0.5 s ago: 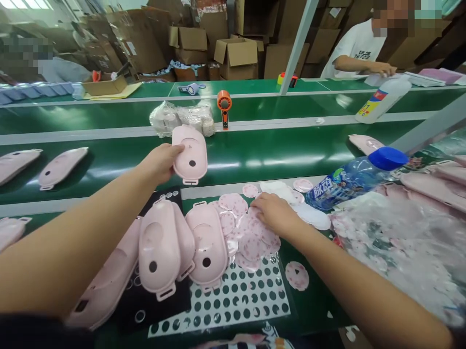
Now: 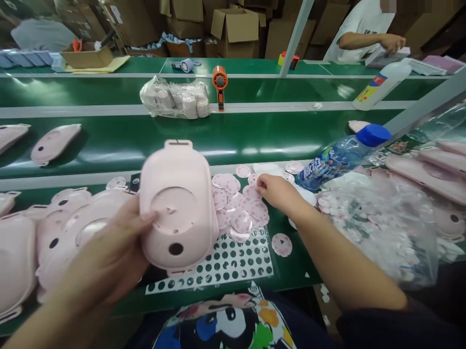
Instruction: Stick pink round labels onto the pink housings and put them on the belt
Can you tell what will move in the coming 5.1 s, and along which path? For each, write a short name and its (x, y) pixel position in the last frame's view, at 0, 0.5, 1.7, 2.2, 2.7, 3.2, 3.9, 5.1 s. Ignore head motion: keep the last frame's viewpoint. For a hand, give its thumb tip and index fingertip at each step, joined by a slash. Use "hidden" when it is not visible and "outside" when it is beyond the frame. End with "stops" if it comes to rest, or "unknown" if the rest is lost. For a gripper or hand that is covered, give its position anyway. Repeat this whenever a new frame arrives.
pink oval housing: (175, 207) (160, 241) (191, 132) (171, 120) stops
stack of pink round labels: hidden (260, 209) (243, 175) (151, 204) (149, 181) (95, 149) (81, 149) (63, 195)
pink round label: hidden hidden hidden hidden (185, 124) (205, 131) (217, 132) (199, 126)
left hand: (163, 204)/(167, 182) (149, 234)/(150, 203) (201, 114)/(200, 115) (145, 201)/(176, 175) (166, 176)/(168, 176) (113, 141)/(128, 153) (100, 143)/(118, 152) (73, 186)/(90, 180)
right hand: (260, 188)/(259, 189) (266, 198)/(262, 200) (248, 174)/(242, 174) (180, 192)/(172, 185) (197, 126)/(199, 131) (208, 135)/(209, 133) (216, 133)/(220, 132) (82, 180)/(82, 167)

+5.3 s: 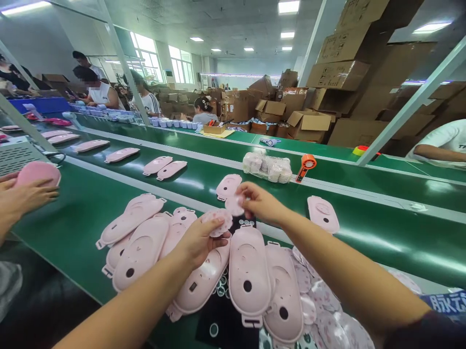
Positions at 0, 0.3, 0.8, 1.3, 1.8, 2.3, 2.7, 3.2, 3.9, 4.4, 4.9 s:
stack of pink round labels: (217, 222) (197, 225) (181, 214) (175, 212) (178, 212) (204, 233) (255, 328) (260, 348) outside (205, 323) (234, 323)
pink round label: (234, 205) (230, 184) (234, 186) (239, 187) (244, 188) (262, 192) stops
left hand: (226, 218)/(225, 217) (207, 219)/(206, 222) (192, 209)/(192, 211) (183, 208)/(180, 206) (187, 208)/(184, 208) (214, 231)/(217, 227) (244, 305)/(270, 297) outside outside/(273, 347) (218, 309)/(221, 302) (242, 325)/(254, 324)
right hand: (238, 198)/(236, 193) (229, 179)/(231, 179) (234, 184)/(236, 182) (240, 186)/(241, 183) (241, 184)/(243, 182) (269, 223)/(256, 210) (268, 316)/(258, 318) outside outside (248, 256)/(244, 256) (245, 258)/(249, 261)

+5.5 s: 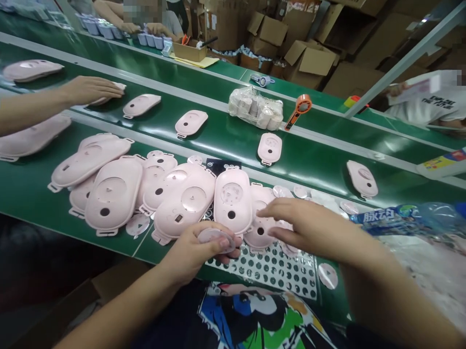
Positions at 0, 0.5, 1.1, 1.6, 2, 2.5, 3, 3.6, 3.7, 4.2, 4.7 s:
pink oval housing: (232, 202) (231, 202) (238, 202) (239, 135) (258, 143) stops
stack of pink round labels: (216, 239) (204, 244) (205, 251) (208, 230) (227, 205) (202, 227) (208, 232) (203, 214) (201, 213) (204, 216) (168, 186)
pink round label: (232, 194) (232, 194) (238, 191) (241, 131) (256, 135) stops
pink round label: hidden hidden hidden hidden hidden hidden hidden hidden hidden (233, 194) (249, 196)
left hand: (233, 240)/(232, 239) (223, 242)/(222, 241) (231, 253)/(227, 251) (230, 235)/(225, 236) (236, 194)/(238, 201) (210, 214)/(211, 222) (218, 219)/(220, 227) (214, 207)/(215, 211) (211, 204)/(213, 208) (218, 213)/(222, 213) (186, 183)/(192, 183)
right hand: (270, 238)/(255, 231) (239, 203)/(248, 196) (247, 199)/(246, 189) (243, 130)/(244, 132) (236, 202)/(233, 200) (234, 194)/(229, 194) (229, 189)/(231, 193) (219, 210)/(217, 211) (214, 209)/(206, 206) (241, 182)/(237, 184) (251, 185)/(248, 185)

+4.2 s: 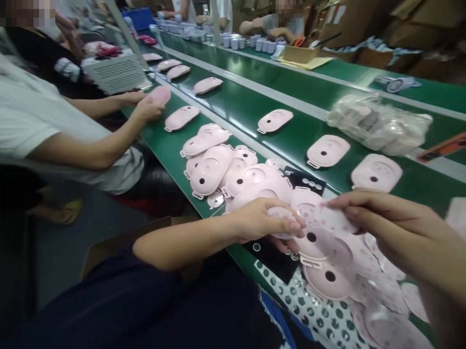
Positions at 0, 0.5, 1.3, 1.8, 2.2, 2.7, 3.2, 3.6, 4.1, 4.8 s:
stack of pink round labels: (285, 222) (273, 183) (313, 219) (307, 212) (302, 208) (297, 203) (288, 188) (257, 169) (234, 163) (245, 163)
pink round label: (333, 218) (348, 227) (353, 152) (352, 153) (358, 155) (449, 141) stops
pink round label: hidden hidden hidden hidden hidden hidden hidden (305, 137) (312, 136) (317, 141)
left hand: (305, 228)/(303, 228) (293, 187)/(294, 188) (333, 211)/(320, 218) unknown
right hand: (344, 207)/(332, 206) (354, 216)/(343, 213) (357, 150)/(356, 149) (352, 151)/(356, 149) (354, 154)/(359, 152) (358, 202)/(330, 186) (302, 180)/(304, 179) (314, 139)/(306, 137) (314, 132)/(319, 130) (318, 137)/(321, 135)

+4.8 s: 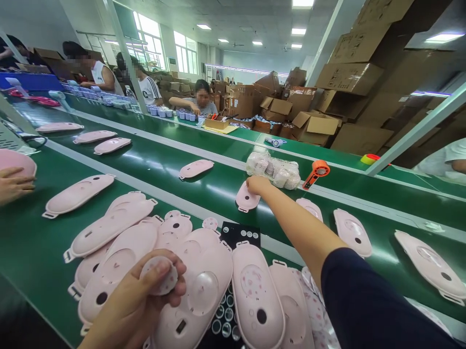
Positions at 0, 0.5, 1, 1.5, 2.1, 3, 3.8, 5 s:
stack of pink round labels: (159, 275) (157, 273) (172, 279) (245, 326) outside outside outside outside
pink round label: (249, 191) (256, 192) (324, 231) stops
left hand: (178, 258)/(176, 263) (177, 259)/(171, 259) (193, 271)/(186, 269) (265, 318)/(259, 309) outside outside outside outside
right hand: (247, 190)/(249, 187) (252, 191)/(254, 190) (258, 198)/(252, 198) (260, 324)/(258, 321) (309, 320)/(301, 313) (321, 306)/(316, 310) outside (291, 262)/(281, 260)

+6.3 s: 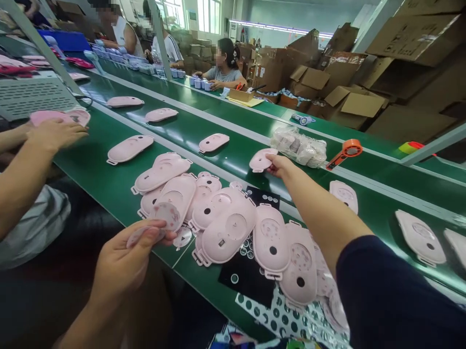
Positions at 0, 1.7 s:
pink oval housing: (299, 266) (331, 202)
stack of pink round labels: (146, 236) (203, 199)
pink round label: (300, 256) (334, 195)
left hand: (163, 226)/(163, 224) (210, 195)/(208, 195)
right hand: (264, 156)/(263, 162) (337, 199)/(334, 202)

